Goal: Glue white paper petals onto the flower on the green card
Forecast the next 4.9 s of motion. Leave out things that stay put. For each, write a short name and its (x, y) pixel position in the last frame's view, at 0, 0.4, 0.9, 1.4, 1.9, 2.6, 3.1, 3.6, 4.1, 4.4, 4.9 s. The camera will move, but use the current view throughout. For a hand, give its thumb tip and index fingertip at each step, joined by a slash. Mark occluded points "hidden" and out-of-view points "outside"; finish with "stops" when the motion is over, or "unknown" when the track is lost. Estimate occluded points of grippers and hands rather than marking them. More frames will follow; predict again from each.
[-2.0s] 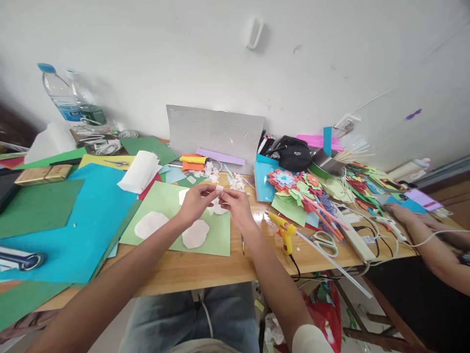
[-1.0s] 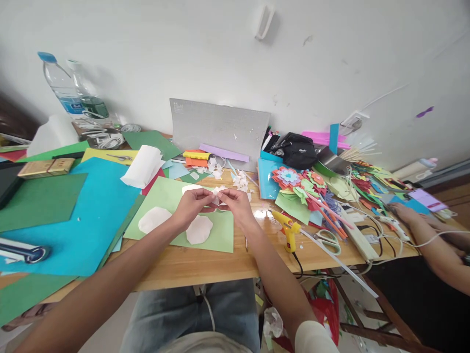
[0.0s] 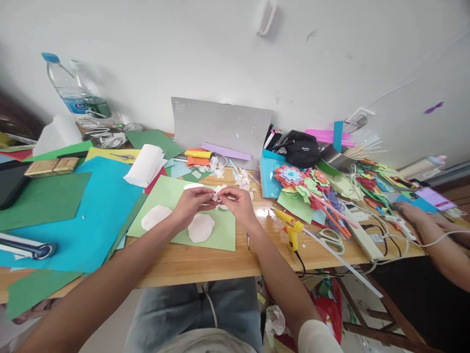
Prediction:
small white paper petal: (217, 196) (216, 196) (216, 196) (218, 198) (217, 197) (218, 196) (218, 198) (218, 195) (217, 195) (218, 197) (251, 181)
left hand: (217, 194)/(216, 195) (216, 193)/(216, 193) (219, 199)/(214, 189) (218, 198)/(215, 192) (219, 197)/(215, 198) (219, 199)/(214, 197) (218, 199)/(216, 198) (218, 195)/(216, 195) (218, 194)/(217, 197) (219, 195)/(216, 198) (206, 174)/(202, 176)
right hand: (219, 197)/(217, 197) (221, 198)/(216, 198) (218, 197)/(218, 198) (218, 195)/(218, 196) (219, 196)/(218, 193) (219, 197)/(219, 194) (223, 199)/(222, 197) (219, 195)/(219, 198) (218, 196)/(217, 200) (221, 195)/(219, 197) (254, 179)/(250, 180)

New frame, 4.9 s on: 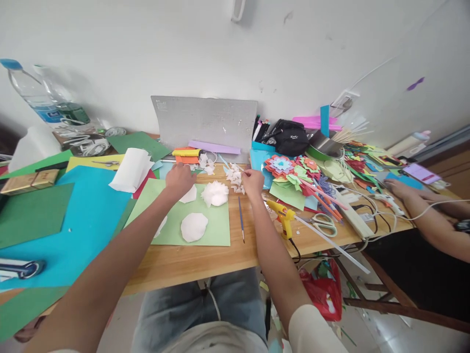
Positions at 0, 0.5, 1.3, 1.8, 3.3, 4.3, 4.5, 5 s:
small white paper petal: hidden (198, 168) (210, 188) (209, 190) (209, 190) (207, 194) (208, 195) (211, 194)
left hand: (195, 173)/(191, 175) (198, 167)/(195, 172) (208, 188)/(206, 190) (206, 186)/(203, 189) (208, 188)/(206, 186) (208, 190)/(208, 188) (208, 190)/(210, 189) (210, 190)/(207, 185)
right hand: (244, 173)/(240, 174) (233, 170)/(230, 168) (210, 188)/(211, 183) (212, 190)/(209, 188) (211, 190)/(211, 191) (208, 194)/(207, 194) (208, 196)/(210, 198) (211, 191)/(212, 194)

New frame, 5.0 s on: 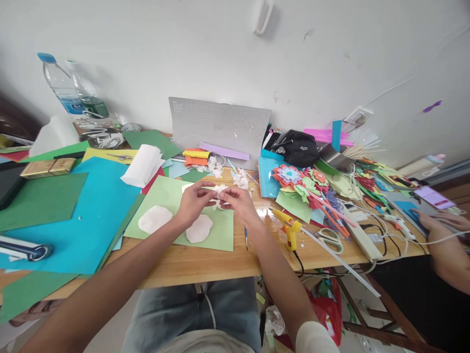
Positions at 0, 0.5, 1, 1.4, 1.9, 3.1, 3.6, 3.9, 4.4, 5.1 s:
small white paper petal: (219, 196) (219, 196) (219, 194) (219, 195) (222, 193) (239, 179) (245, 175) hidden hidden hidden
small white paper petal: hidden hidden hidden hidden hidden hidden hidden hidden (217, 164) (217, 186)
thin wooden stick: hidden hidden hidden hidden hidden (211, 187) (203, 178) (203, 178) (199, 178) (209, 186)
left hand: (219, 192)/(215, 187) (220, 196)/(216, 188) (221, 195)/(217, 195) (220, 194)/(218, 195) (219, 193)/(216, 192) (213, 187)/(211, 193) (204, 180)/(205, 195) (204, 180)/(203, 194) (201, 180)/(202, 194) (217, 188)/(216, 185)
right hand: (219, 194)/(220, 197) (220, 194)/(220, 193) (220, 195)/(220, 192) (221, 194)/(221, 192) (226, 194)/(221, 195) (241, 179)/(237, 181) (248, 173)/(246, 174) (252, 172)/(251, 174) (221, 165)/(219, 165) (215, 187)/(217, 188)

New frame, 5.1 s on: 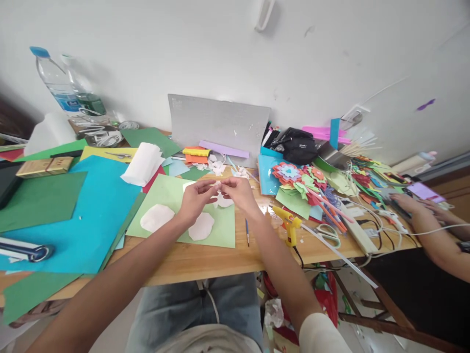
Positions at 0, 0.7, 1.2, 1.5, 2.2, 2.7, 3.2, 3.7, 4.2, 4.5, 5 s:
small white paper petal: (219, 184) (220, 192) stops
left hand: (219, 187)/(218, 184) (219, 190)/(218, 190) (220, 189)/(217, 186) (223, 192)/(218, 190) stops
right hand: (217, 185)/(219, 186) (223, 192)/(221, 190) (225, 194)/(220, 194) (223, 192)/(222, 194) (219, 197)/(220, 199) (224, 199)/(222, 199) (223, 198)/(222, 197) (222, 196)/(222, 198) (222, 193)/(222, 195) (224, 194)/(224, 195) (220, 194)/(222, 199)

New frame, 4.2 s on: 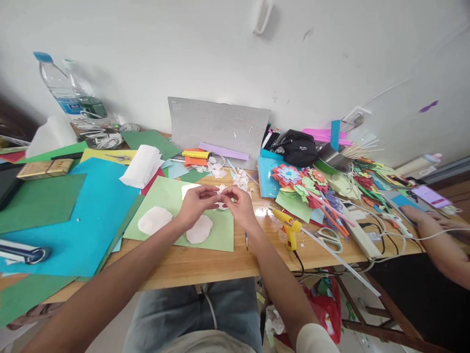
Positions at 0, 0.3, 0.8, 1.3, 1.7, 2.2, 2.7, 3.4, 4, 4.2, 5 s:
small white paper petal: (222, 197) (220, 196) (219, 197) (232, 190) (247, 177) hidden hidden hidden hidden hidden hidden
small white paper petal: hidden hidden hidden hidden hidden hidden hidden (222, 169) (218, 184) (219, 190) (222, 192)
thin wooden stick: hidden hidden (211, 192) (212, 187) (200, 181) (199, 181) (200, 184) (201, 184) hidden hidden hidden
left hand: (223, 197)/(220, 192) (221, 195)/(217, 191) (220, 195)/(217, 192) (217, 190)/(214, 185) (204, 186)/(205, 183) (200, 187)/(202, 184) (202, 188)/(205, 184) (201, 188)/(204, 183) (216, 188)/(215, 183) (218, 190)/(218, 193) (220, 192)/(218, 194)
right hand: (220, 196)/(221, 197) (222, 196)/(222, 198) (218, 196)/(220, 201) (232, 187)/(231, 190) (246, 178)/(248, 178) (229, 169)/(226, 170) (251, 175)/(248, 175) (227, 170)/(226, 170) (222, 183)/(222, 184) (221, 190)/(220, 189) (223, 194)/(225, 194)

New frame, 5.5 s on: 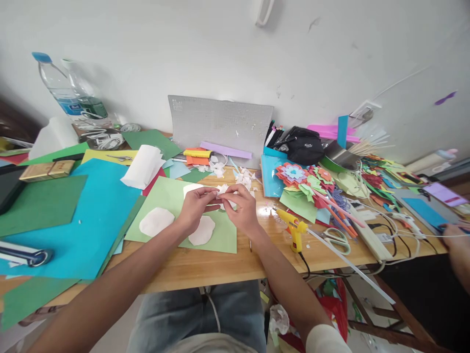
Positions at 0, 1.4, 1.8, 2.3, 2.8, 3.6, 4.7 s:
small white paper petal: (220, 196) (226, 199) (225, 199) (225, 198) (224, 197) (240, 183) hidden
left hand: (220, 191)/(219, 193) (227, 200)/(219, 195) (226, 198)/(222, 196) (224, 199)/(222, 197) (224, 196)/(223, 195) (223, 194)/(221, 200) (207, 185)/(207, 193)
right hand: (225, 199)/(217, 197) (223, 198)/(223, 201) (225, 198)/(224, 197) (229, 198)/(227, 199) (225, 197)/(225, 198) (239, 188)/(236, 190) (225, 164)/(221, 161)

